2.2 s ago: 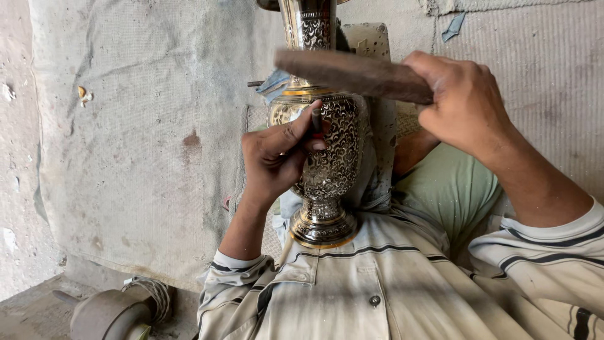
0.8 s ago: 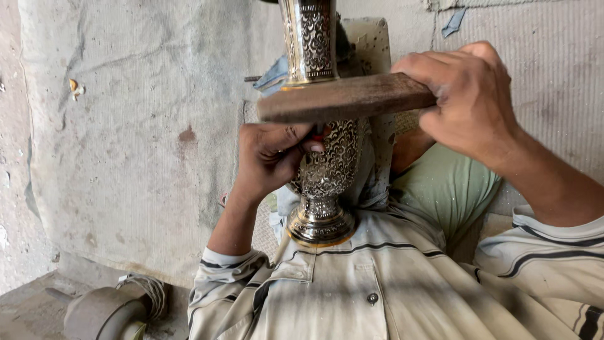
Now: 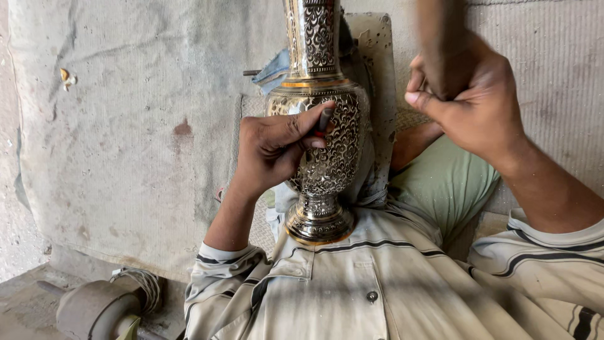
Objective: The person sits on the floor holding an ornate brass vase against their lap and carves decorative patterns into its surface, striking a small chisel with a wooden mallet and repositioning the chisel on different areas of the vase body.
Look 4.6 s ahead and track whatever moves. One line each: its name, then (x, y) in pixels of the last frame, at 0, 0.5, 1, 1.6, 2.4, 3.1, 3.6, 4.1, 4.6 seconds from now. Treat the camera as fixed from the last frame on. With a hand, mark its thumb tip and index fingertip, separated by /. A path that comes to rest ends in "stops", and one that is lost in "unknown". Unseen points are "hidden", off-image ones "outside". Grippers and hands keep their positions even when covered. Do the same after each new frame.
flat wooden mallet stick: (442, 42) (394, 79) (421, 19) (404, 79) (389, 78) (390, 80) (416, 49) (393, 49) (456, 19)
small chisel with red band: (321, 127) (320, 126) (318, 122) (317, 125) (316, 127) (316, 130) (314, 129) (315, 128) (309, 122)
left hand: (319, 140)/(326, 109) (316, 135)/(321, 102) (315, 132)/(317, 98) (315, 132)/(312, 105) (316, 134)/(317, 109) (314, 135)/(316, 111) (314, 135)/(315, 109) (316, 138)/(317, 114) (309, 131)/(306, 97)
right hand: (418, 95)/(411, 75) (435, 82)/(418, 71) (412, 58)/(406, 33) (433, 84)/(412, 62) (416, 74)/(397, 62) (416, 80)/(408, 56) (418, 77)/(418, 64) (421, 88)/(412, 67) (409, 56)/(412, 35)

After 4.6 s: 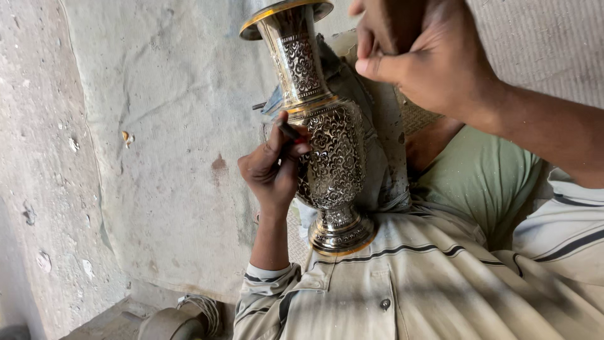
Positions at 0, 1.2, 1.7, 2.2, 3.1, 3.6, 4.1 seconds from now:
flat wooden mallet stick: (394, 14) (385, 21) (352, 88) (367, 79) (369, 79) (398, 95) (385, 47)
left hand: (300, 145)/(285, 114) (291, 142)/(292, 118) (297, 145)/(294, 113) (293, 145)/(292, 118) (294, 145)/(295, 131) (297, 142)/(293, 120) (299, 143)/(292, 116)
right hand: (362, 58)/(357, 39) (377, 70)/(366, 49) (384, 77)/(370, 69) (386, 94)/(379, 80) (407, 103)/(394, 85) (425, 92)/(406, 80) (406, 82)/(395, 73)

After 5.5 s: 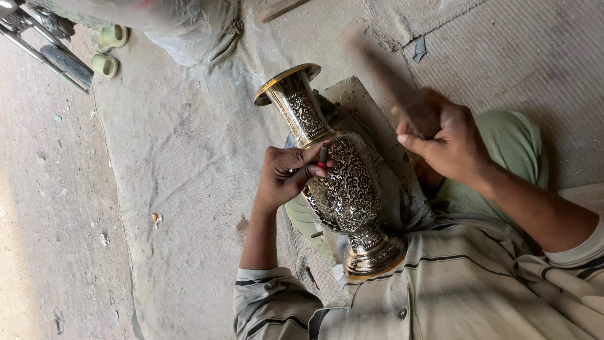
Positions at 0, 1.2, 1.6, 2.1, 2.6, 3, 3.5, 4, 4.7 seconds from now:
flat wooden mallet stick: (401, 90) (408, 125) (414, 121) (411, 128) (403, 120) (402, 119) (390, 99) (412, 66) (395, 122)
small chisel with red band: (322, 161) (323, 160) (325, 158) (326, 156) (326, 154) stops
left hand: (324, 172)/(327, 143) (322, 169)/(326, 143) (323, 168)/(328, 143) (325, 165)/(327, 139) (328, 162)/(326, 134) (326, 158)/(326, 129) (325, 158)/(325, 130) (323, 157)/(325, 135) (324, 157)/(327, 130)
right hand: (404, 131)/(405, 118) (424, 138)/(427, 121) (429, 137)/(431, 125) (434, 128)/(426, 120) (426, 128)/(416, 112) (420, 123)/(404, 104) (407, 117)/(394, 101) (404, 120)/(403, 104) (421, 121)/(410, 104)

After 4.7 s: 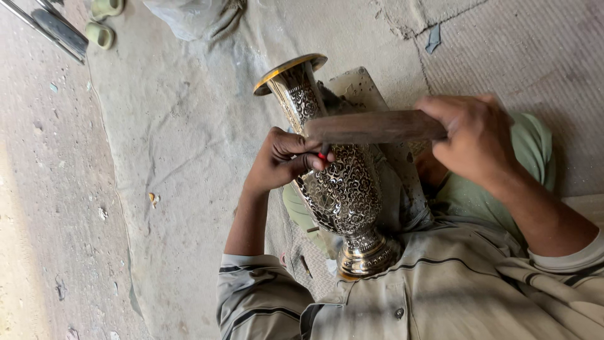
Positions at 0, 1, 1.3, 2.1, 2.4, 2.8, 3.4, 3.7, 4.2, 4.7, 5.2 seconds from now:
flat wooden mallet stick: (401, 127) (419, 77) (403, 120) (398, 129) (424, 60) (410, 61) (397, 99) (416, 68) (395, 112) (408, 102) (401, 97)
small chisel with red band: (323, 154) (326, 148) (326, 147) (326, 137) (325, 136) (325, 137) (326, 136) (327, 137) (328, 137) (331, 136) (336, 134)
left hand: (322, 162)/(326, 133) (321, 154)/(330, 138) (323, 155)/(330, 132) (325, 150)/(330, 120) (325, 151)/(329, 117) (326, 150)/(330, 118) (324, 151)/(331, 120) (322, 149)/(330, 121) (323, 149)/(335, 121) (325, 149)/(336, 120) (331, 148)/(340, 120)
right hand: (430, 128)/(419, 109) (420, 133)/(424, 114) (428, 129)/(421, 117) (424, 138)/(408, 118) (406, 121)/(402, 94) (408, 119)/(408, 105) (413, 123)/(406, 104) (411, 125)/(414, 109) (418, 123)/(415, 103) (420, 123)/(419, 110) (415, 120)/(411, 106)

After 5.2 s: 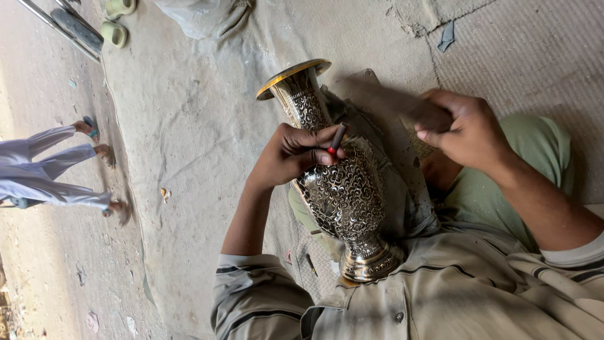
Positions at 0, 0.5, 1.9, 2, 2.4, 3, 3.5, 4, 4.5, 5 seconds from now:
flat wooden mallet stick: (404, 107) (402, 134) (399, 120) (418, 89) (407, 106) (404, 117) (421, 93) (398, 104) (399, 115) (404, 116)
small chisel with red band: (335, 144) (332, 138) (331, 139) (331, 139) (333, 138) (333, 139) (335, 137) (338, 130) (338, 135) (309, 141)
left hand: (330, 159)/(340, 131) (328, 155)/(338, 128) (326, 152)/(338, 123) (326, 152)/(339, 125) (325, 151)/(338, 125) (325, 150)/(339, 125) (327, 149)/(342, 123) (333, 146)/(344, 118) (331, 150)/(344, 123) (307, 154)/(312, 125)
right hand: (418, 131)/(414, 116) (431, 145)/(415, 124) (417, 137)/(414, 115) (416, 138)/(414, 113) (422, 137)/(415, 116) (424, 134)/(425, 110) (422, 129)/(420, 109) (416, 122)/(417, 106) (422, 134)/(421, 124) (429, 143)/(427, 120)

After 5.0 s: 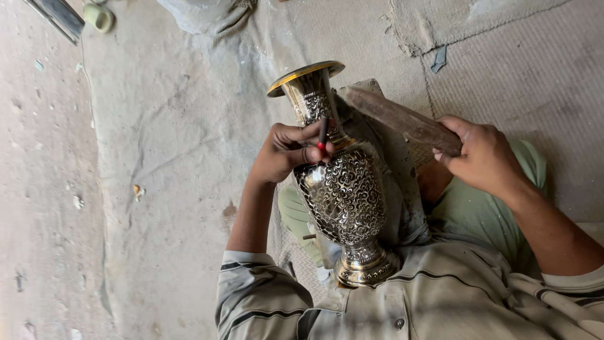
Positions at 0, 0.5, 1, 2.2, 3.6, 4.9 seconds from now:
flat wooden mallet stick: (413, 125) (395, 90) (410, 57) (396, 106) (409, 89) (372, 77)
right hand: (437, 152)/(435, 130) (416, 120)/(403, 97) (413, 122)/(405, 101) (425, 123)/(414, 101) (420, 123)/(416, 104) (394, 110)/(377, 86)

